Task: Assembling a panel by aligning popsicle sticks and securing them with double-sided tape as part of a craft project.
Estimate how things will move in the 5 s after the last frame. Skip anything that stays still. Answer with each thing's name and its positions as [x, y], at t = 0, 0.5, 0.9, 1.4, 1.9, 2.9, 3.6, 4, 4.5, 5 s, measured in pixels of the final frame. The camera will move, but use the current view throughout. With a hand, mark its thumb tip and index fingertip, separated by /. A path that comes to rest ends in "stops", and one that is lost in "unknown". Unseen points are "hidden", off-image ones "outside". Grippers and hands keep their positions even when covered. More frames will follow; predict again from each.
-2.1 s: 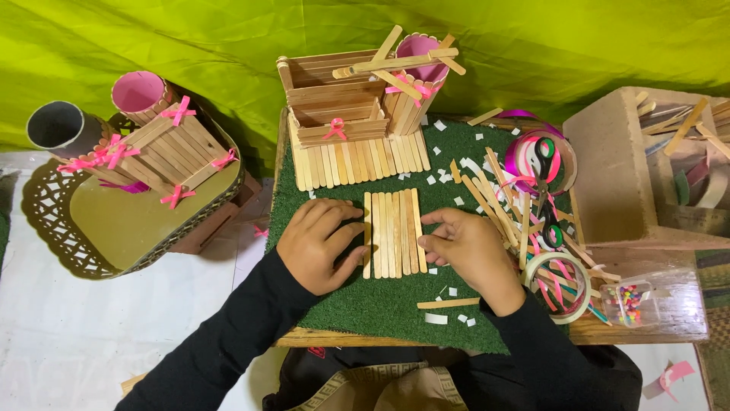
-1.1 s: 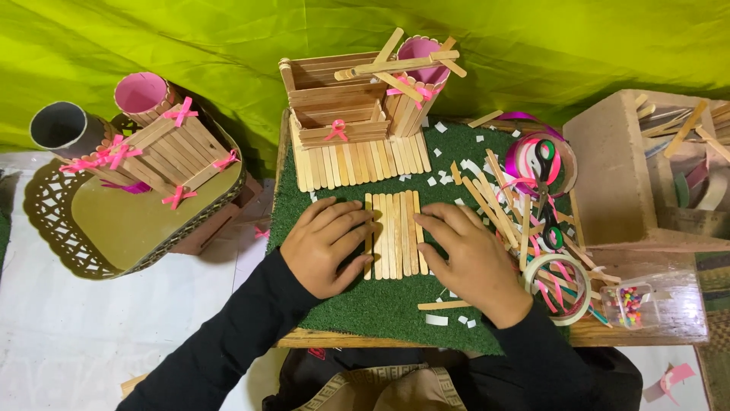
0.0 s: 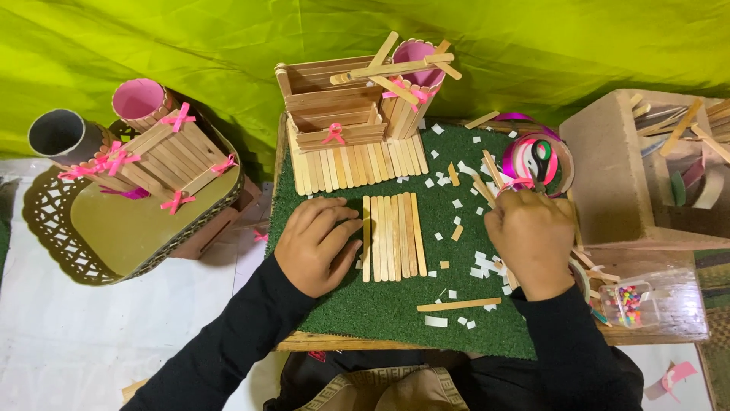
wooden popsicle stick: hidden [444, 223] [427, 234] [426, 234] [424, 234] [424, 241] stops
left hand: [360, 235]/[363, 221] [361, 235]/[364, 220] [361, 235]/[363, 221] [361, 235]/[363, 222] [361, 236]/[363, 223] [360, 247]/[361, 209] [364, 246]/[362, 215] [381, 310]/[396, 242] [376, 317]/[398, 249] [378, 317]/[397, 249]
right hand: [502, 209]/[503, 208] [457, 224]/[449, 203] [437, 236]/[427, 218] [436, 238]/[427, 220] [433, 240]/[426, 223] [433, 219]/[399, 213] [433, 222]/[406, 219] [430, 225]/[402, 223] stops

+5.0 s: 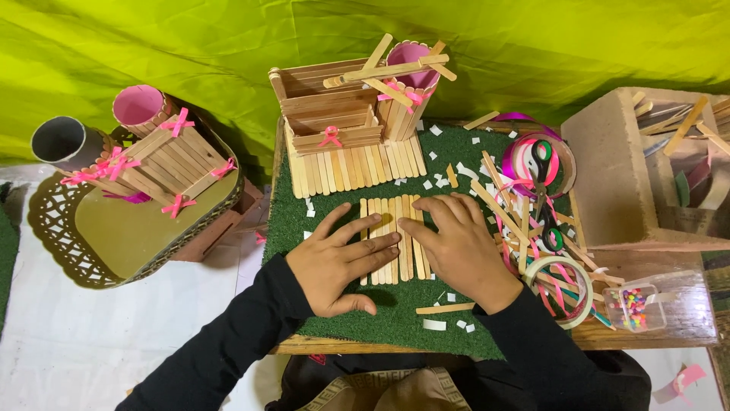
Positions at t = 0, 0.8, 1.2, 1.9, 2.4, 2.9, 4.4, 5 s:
roll of white double-sided tape: [559, 292] [559, 292] [559, 292] [559, 292] [559, 292] hidden [496, 387] [469, 307]
left hand: [378, 319]/[397, 251] [379, 319]/[397, 249] [379, 306]/[392, 236] [344, 240]/[358, 227] [342, 246]/[357, 247] [337, 253]/[343, 251] [460, 402]/outside [430, 374]/[483, 293]
right hand: [427, 229]/[404, 222] [420, 245]/[421, 235] [410, 241]/[405, 212] [409, 239]/[405, 199] [413, 231]/[416, 195] [519, 220]/[527, 197] [539, 410]/[509, 373] [474, 351]/[478, 323]

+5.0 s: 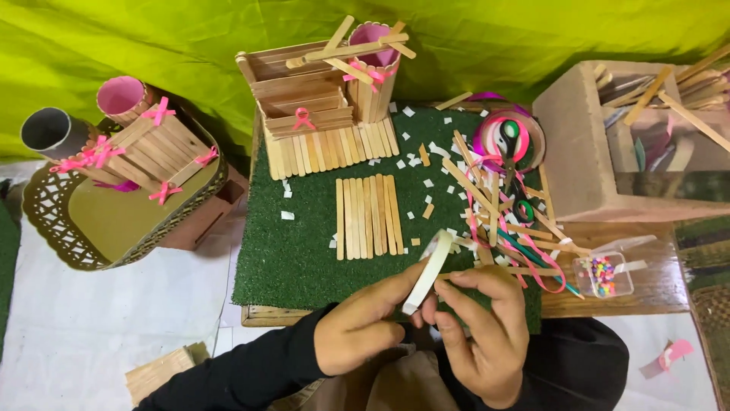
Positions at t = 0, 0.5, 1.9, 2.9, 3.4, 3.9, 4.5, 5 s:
roll of white double-sided tape: [429, 272] [375, 313] [273, 292] [278, 283] [252, 274] [259, 273] [263, 264] [289, 231]
set of wooden popsicle sticks: [365, 217] [365, 217] [365, 217] [365, 217] [365, 217] [375, 213] [410, 194] [410, 194]
wooden popsicle stick: hidden hidden hidden [406, 260] [366, 292] [374, 292] [365, 291] [368, 217]
left hand: [391, 335]/[443, 258] [423, 369]/[420, 302] [282, 317]/[278, 301] [289, 295]/[287, 279] [262, 290]/[256, 274] [269, 285]/[264, 269] [276, 278]/[272, 261] [310, 233]/[316, 230]
right hand: [436, 314]/[438, 287] [428, 362]/[433, 356] [492, 207]/[496, 190] [437, 266]/[422, 256] [377, 261]/[378, 258] [379, 212]/[379, 172] [374, 288]/[375, 279] [376, 207]/[373, 200]

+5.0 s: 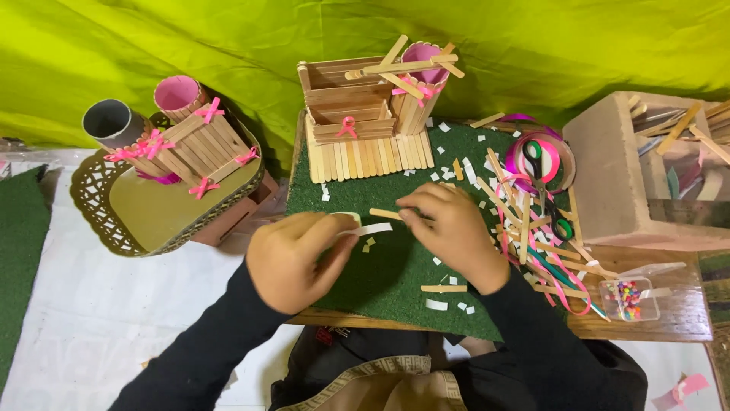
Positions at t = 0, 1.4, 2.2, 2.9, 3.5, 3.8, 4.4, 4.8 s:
roll of white double-sided tape: [331, 226] hidden [311, 191] stops
left hand: [347, 230]/[354, 228] [368, 205]/[363, 209] [371, 205]/[362, 208] [368, 205]/[356, 210] [368, 207]/[355, 211] [367, 209]/[359, 211] [366, 209]/[359, 210] [366, 210]/[353, 213]
right hand: [404, 211]/[401, 205] [446, 224]/[463, 209] [446, 223]/[466, 209] [443, 226]/[464, 210] [443, 225]/[462, 210] [439, 229]/[436, 221] stops

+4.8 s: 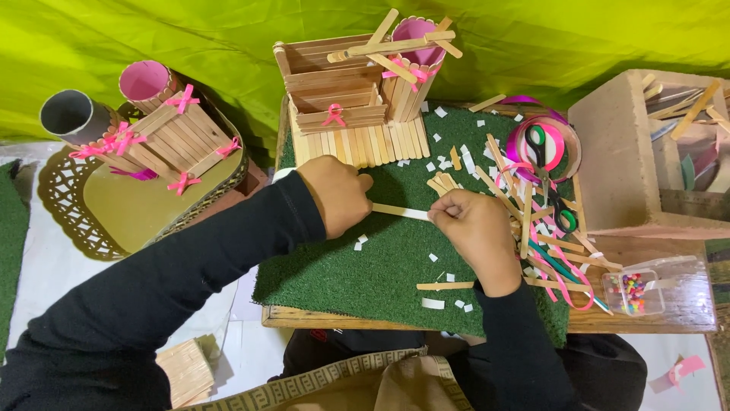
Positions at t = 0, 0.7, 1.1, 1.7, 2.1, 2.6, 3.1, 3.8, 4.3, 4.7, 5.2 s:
roll of white double-sided tape: [293, 182] [293, 183] [294, 182] [296, 181] [299, 178] [290, 180] hidden hidden [372, 155] [366, 153] [368, 170]
black and green scissors: [554, 198] [554, 198] [554, 198] [554, 198] [554, 198] [554, 198] [554, 198] [555, 191] [539, 200] [422, 223] [416, 235]
wooden popsicle stick: [403, 211] [403, 211] [403, 212] [403, 212] [405, 209] [403, 199] [408, 190] [454, 178] [442, 160] [425, 146] [391, 104]
left hand: [357, 202]/[343, 205] [354, 201]/[342, 206] [354, 200]/[343, 205] [352, 202]/[344, 206] [353, 201]/[350, 208] [357, 187]/[352, 188] [368, 155]/[362, 160] [411, 159]/[402, 158] [385, 138]/[377, 135] [369, 123]/[366, 128] [363, 130]/[360, 127]
right hand: [436, 220]/[434, 216] [437, 221]/[434, 217] [438, 221]/[432, 218] [439, 221]/[434, 218] [441, 217]/[438, 214] [440, 212]/[444, 212] [436, 210]/[431, 216] [569, 219]/[566, 188] [605, 205]/[581, 185] [441, 195]/[441, 182] [443, 253]/[429, 205]

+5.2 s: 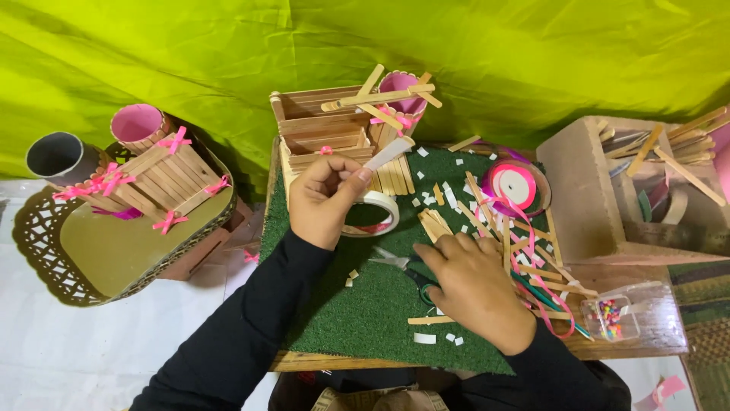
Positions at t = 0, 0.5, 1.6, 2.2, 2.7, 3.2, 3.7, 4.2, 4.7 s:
roll of white double-sided tape: [367, 213] [374, 227] [381, 230] [388, 236] [389, 238] [365, 211] [386, 213] [396, 235] [403, 240]
black and green scissors: [411, 272] [435, 286] [433, 246] [434, 246] [433, 249] [447, 293] [479, 314] [497, 264] [510, 227]
wooden popsicle stick: [388, 154] [389, 147] [441, 165] [454, 200] [456, 192] [451, 226] [441, 249] [419, 287] [402, 278]
left hand: [363, 178]/[360, 174] [374, 186]/[376, 163] [392, 203]/[381, 181] [404, 214]/[412, 200] [404, 217]/[410, 194] [376, 208]/[381, 177] [386, 263]/[439, 227] [425, 260]/[438, 260] [428, 296]/[435, 287]
right hand: [436, 289]/[421, 243] [465, 299]/[440, 263] [440, 274]/[424, 262] [438, 275]/[427, 262] [435, 281]/[429, 263] [461, 314]/[436, 304] [531, 322]/[472, 348] outside [509, 249]/[517, 225]

